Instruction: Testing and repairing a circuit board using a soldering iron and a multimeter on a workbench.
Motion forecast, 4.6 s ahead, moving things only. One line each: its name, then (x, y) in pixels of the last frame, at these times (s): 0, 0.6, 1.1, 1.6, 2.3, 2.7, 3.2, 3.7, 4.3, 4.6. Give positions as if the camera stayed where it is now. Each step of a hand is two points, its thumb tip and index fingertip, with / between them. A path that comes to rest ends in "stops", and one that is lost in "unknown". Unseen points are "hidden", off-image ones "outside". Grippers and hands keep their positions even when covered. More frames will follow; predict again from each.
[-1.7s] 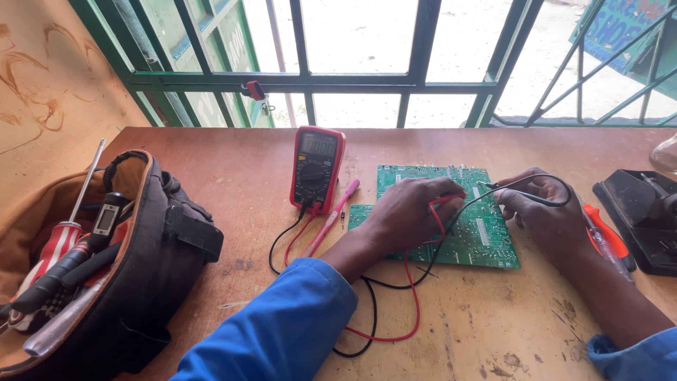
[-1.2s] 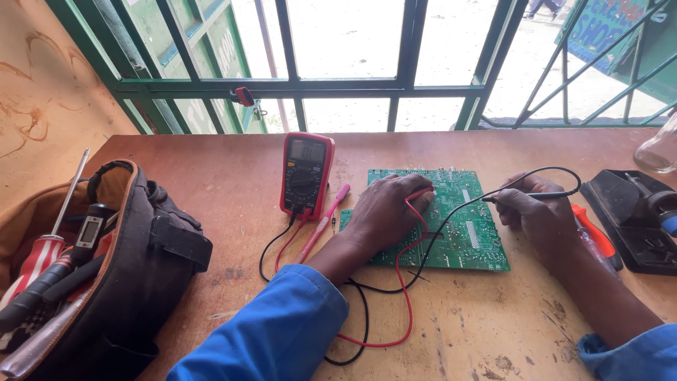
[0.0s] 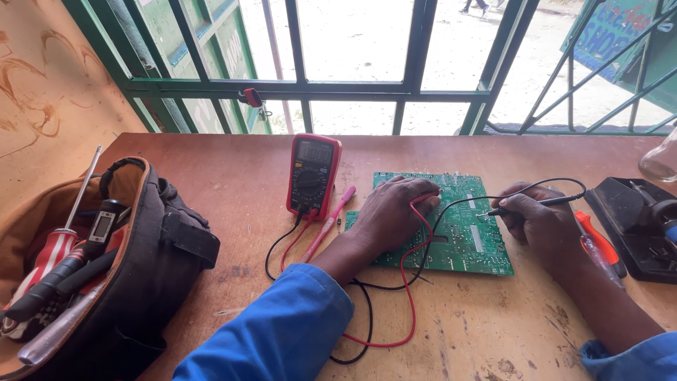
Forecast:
black multimeter probe: (529, 206) (527, 207) (531, 195) (524, 198) (514, 194) (516, 193) (520, 192) (518, 198) stops
right hand: (506, 201)/(495, 209) (506, 201)/(496, 209) (537, 162)/(511, 220) (516, 166)/(500, 218) (489, 193)/(489, 208) (501, 193)/(488, 199) (503, 188)/(490, 188) (500, 192)/(492, 198) (502, 193)/(494, 204) (503, 194)/(494, 204)

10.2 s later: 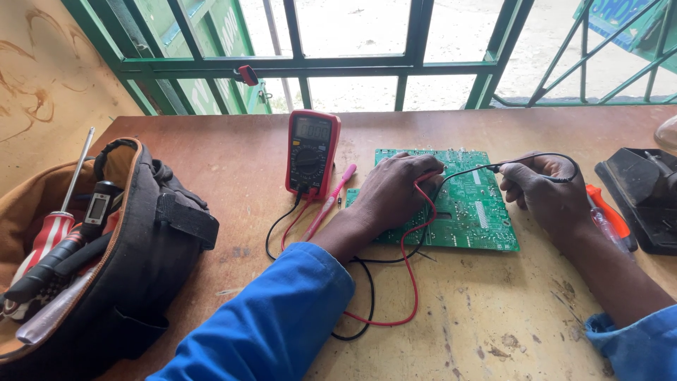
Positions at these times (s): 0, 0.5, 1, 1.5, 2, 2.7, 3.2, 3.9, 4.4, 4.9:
black multimeter probe: (523, 174) (523, 173) (523, 173) (523, 173) (523, 173) (520, 174) (530, 171) (535, 173) (539, 179) (539, 181)
right hand: (507, 168)/(500, 178) (505, 167)/(499, 177) (506, 168)/(501, 179) (506, 168)/(501, 178) (507, 168)/(499, 177) (500, 173)/(489, 169) (502, 168)/(493, 167) (504, 175)/(504, 191) (498, 178)/(496, 190) (498, 180)/(497, 192)

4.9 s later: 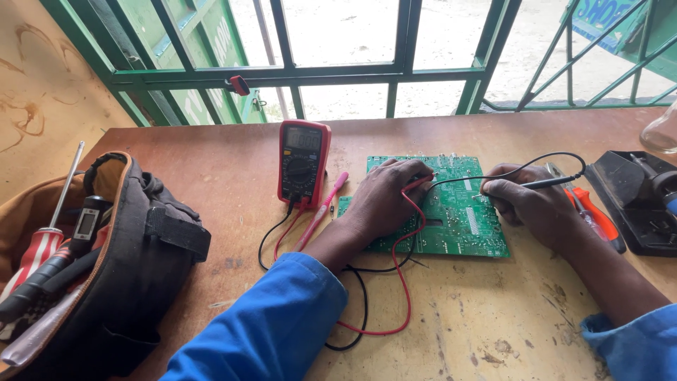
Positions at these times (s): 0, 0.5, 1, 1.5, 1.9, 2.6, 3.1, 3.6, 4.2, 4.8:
black multimeter probe: (527, 186) (526, 187) (508, 182) (475, 159) (488, 153) (503, 152) (501, 153) stops
red multimeter probe: (417, 182) (417, 184) (397, 175) (363, 200) (356, 203) (357, 208) (358, 209) (362, 209) (367, 211) (368, 211)
left hand: (429, 185)/(431, 180) (429, 185)/(433, 179) (414, 176)/(415, 171) (376, 198)/(374, 194) (366, 200)/(366, 195) (366, 208)/(363, 207) (368, 207)/(363, 207) (372, 209)/(370, 207) stops
right hand: (487, 186)/(487, 198) (487, 187)/(486, 200) (474, 181)/(473, 171) (452, 157)/(454, 154) (476, 152)/(474, 146) (495, 144)/(493, 152) (495, 145)/(492, 153) (491, 145)/(477, 154) stops

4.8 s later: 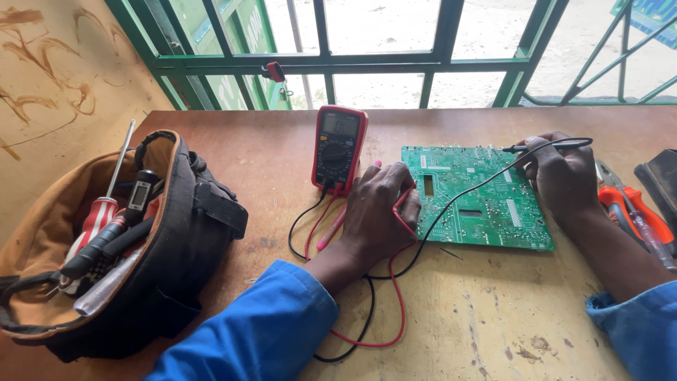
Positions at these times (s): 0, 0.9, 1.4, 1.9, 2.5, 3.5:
green circuit board: (471, 197) (471, 197) (471, 197) (471, 197) (473, 199) (476, 183)
red multimeter probe: (403, 198) (407, 198) (406, 194) (411, 193) (409, 187) (426, 133)
left hand: (411, 195)/(406, 195) (416, 194)/(410, 194) (415, 193)/(409, 193) (418, 193)/(413, 191) (423, 186)/(413, 184) (448, 130)/(443, 134)
right hand: (532, 139)/(518, 149) (532, 140)/(517, 148) (531, 144)/(519, 150) (532, 148)/(512, 148) (530, 147)/(509, 149) (533, 135)/(516, 134)

